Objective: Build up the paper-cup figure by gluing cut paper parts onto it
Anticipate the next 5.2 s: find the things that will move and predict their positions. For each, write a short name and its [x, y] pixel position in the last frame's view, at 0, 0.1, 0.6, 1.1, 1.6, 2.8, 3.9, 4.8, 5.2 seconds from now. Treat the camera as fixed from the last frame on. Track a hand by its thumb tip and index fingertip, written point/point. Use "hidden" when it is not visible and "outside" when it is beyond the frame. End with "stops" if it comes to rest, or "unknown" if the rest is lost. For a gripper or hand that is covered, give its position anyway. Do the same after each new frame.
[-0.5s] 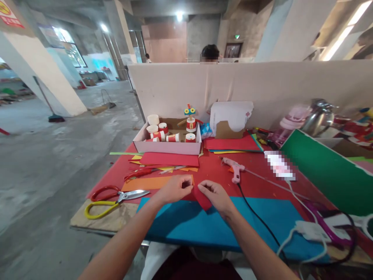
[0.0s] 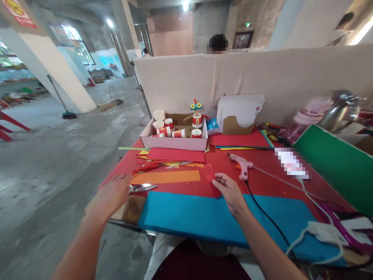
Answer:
scissors with red and yellow handles: [133, 189] [126, 190] [98, 190] [163, 206] [187, 208] [190, 206] hidden [111, 189] [111, 189]
small red paper piece: [212, 180] [212, 181] [178, 193] [210, 188] [226, 196] [218, 205] [221, 185] [204, 190] [204, 190]
left hand: [130, 186]/[136, 182] [114, 195]/[125, 187] [105, 189]/[103, 185] [158, 213]/[159, 212] [179, 210]/[178, 208] [179, 210]/[180, 208] unknown
right hand: [210, 179]/[211, 177] [211, 180]/[212, 177] [179, 192]/[180, 193] [206, 180]/[206, 182] [225, 184]/[225, 185] [214, 192]/[212, 194] [218, 175]/[221, 174] [219, 174]/[221, 171] [209, 190]/[207, 180]

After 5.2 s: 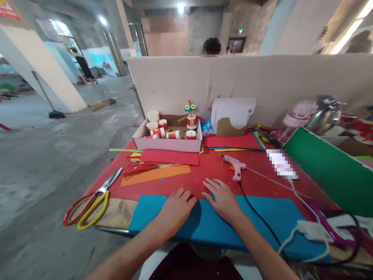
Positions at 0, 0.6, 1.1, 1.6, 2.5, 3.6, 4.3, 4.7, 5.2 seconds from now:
long red paper sheet: [170, 157] [170, 157] [176, 157] [174, 144] hidden [173, 158] [177, 162] stops
red bottle cap: hidden hidden hidden hidden hidden hidden hidden [174, 157] [203, 183]
left hand: [190, 205]/[194, 202] [113, 153]/[118, 148] [157, 154]/[161, 153] [157, 146]/[161, 146] unknown
right hand: [203, 191]/[201, 181] [204, 191]/[202, 182] [204, 191]/[202, 181] [205, 191]/[202, 181] [205, 191]/[202, 181] [205, 191]/[202, 181] [206, 191]/[202, 181] [219, 181]/[213, 175] [208, 190]/[204, 185]

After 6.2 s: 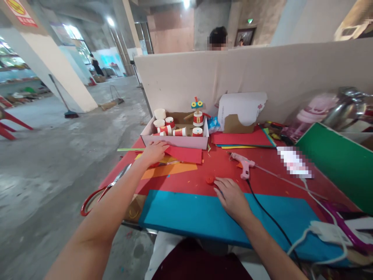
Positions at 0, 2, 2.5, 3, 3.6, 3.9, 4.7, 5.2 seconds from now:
white pen: [183, 161] [183, 161] [183, 161] [183, 161] [186, 161] [219, 170] [218, 176] [224, 172]
left hand: [163, 152]/[170, 147] [160, 160]/[164, 151] [162, 161]/[166, 153] unknown
right hand: [216, 187]/[212, 181] [216, 187]/[211, 181] [217, 187]/[211, 181] [216, 187]/[212, 181] [219, 186]/[215, 180] [215, 171]/[212, 168] [218, 182]/[217, 181] [220, 175]/[219, 174]

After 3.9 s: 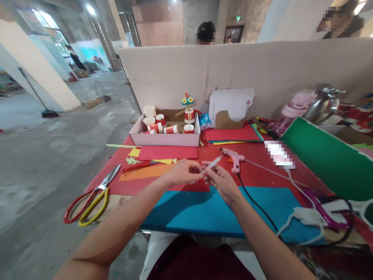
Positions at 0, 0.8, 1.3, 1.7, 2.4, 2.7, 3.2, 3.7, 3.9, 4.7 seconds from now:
small red paper piece: [201, 187] [201, 187] [201, 187] [201, 187] [201, 187] [201, 187] [206, 187] [207, 194] [208, 194] [221, 194]
red bottle cap: [206, 180] [206, 180] [204, 172] [197, 159] [197, 168] [201, 173] [193, 162] [193, 164] [194, 168] [187, 150]
white pen: [211, 166] [211, 172] [217, 168] [220, 162] [213, 175] [213, 174] [222, 177] [216, 189] [216, 187] [233, 188]
left hand: [203, 174]/[202, 176] [198, 174]/[202, 174] [207, 179]/[208, 173] [196, 162]/[199, 158] [197, 173]/[200, 167] [200, 177]/[203, 173] [196, 168]/[197, 163] [196, 168]/[197, 164] [197, 173]/[198, 170] [190, 157]/[193, 150]
right hand: [207, 167]/[204, 164] [211, 178]/[209, 176] [212, 171]/[211, 170] [202, 163]/[202, 161] [211, 176]/[209, 178] [210, 178]/[208, 176] [210, 178]/[213, 186] [212, 191]/[208, 188] [213, 194]/[212, 189] [227, 191]/[228, 195]

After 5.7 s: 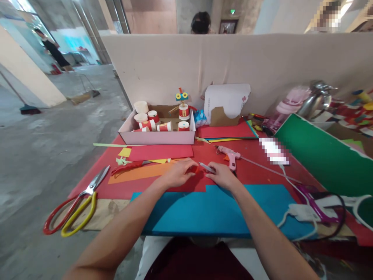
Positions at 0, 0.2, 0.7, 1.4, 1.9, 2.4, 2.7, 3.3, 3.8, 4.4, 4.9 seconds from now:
white pen: [207, 168] [207, 167] [208, 165] [204, 167] [203, 167] [203, 167] [205, 165] [205, 171] [190, 156] [179, 158] [180, 160]
left hand: [195, 172]/[199, 169] [198, 179]/[203, 177] [199, 178]/[202, 176] [192, 174]/[197, 174] [186, 168]/[196, 171] [198, 179]/[198, 174] [198, 178]/[199, 173] [199, 170]/[202, 172] [182, 158]/[183, 161] [187, 160]/[186, 164] [187, 162]/[188, 167]
right hand: [206, 175]/[209, 174] [206, 176]/[209, 172] [203, 173]/[205, 170] [198, 175]/[200, 173] [198, 174]/[200, 173] [201, 174]/[203, 173] [203, 172]/[203, 173] [196, 176]/[199, 173] [195, 176]/[201, 175] [197, 176]/[197, 172] [197, 176]/[197, 171]

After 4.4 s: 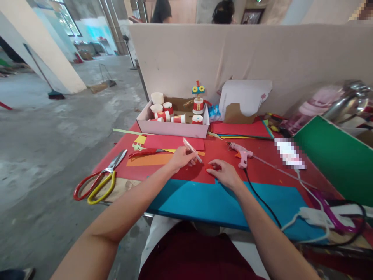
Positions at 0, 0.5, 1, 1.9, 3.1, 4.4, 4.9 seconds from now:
white pen: [192, 150] [193, 152] [195, 154] [193, 163] [203, 168] [211, 148] [206, 149]
left hand: [199, 153]/[198, 156] [199, 155]/[200, 160] [201, 157]/[203, 163] [202, 166]/[202, 170] [210, 168]/[209, 168] [198, 175]/[208, 168] [198, 175]/[208, 169]
right hand: [207, 169]/[208, 165] [207, 170]/[208, 165] [207, 170]/[207, 165] [207, 169]/[207, 165] [210, 170]/[212, 167] [208, 155]/[209, 157] [204, 155]/[206, 158]

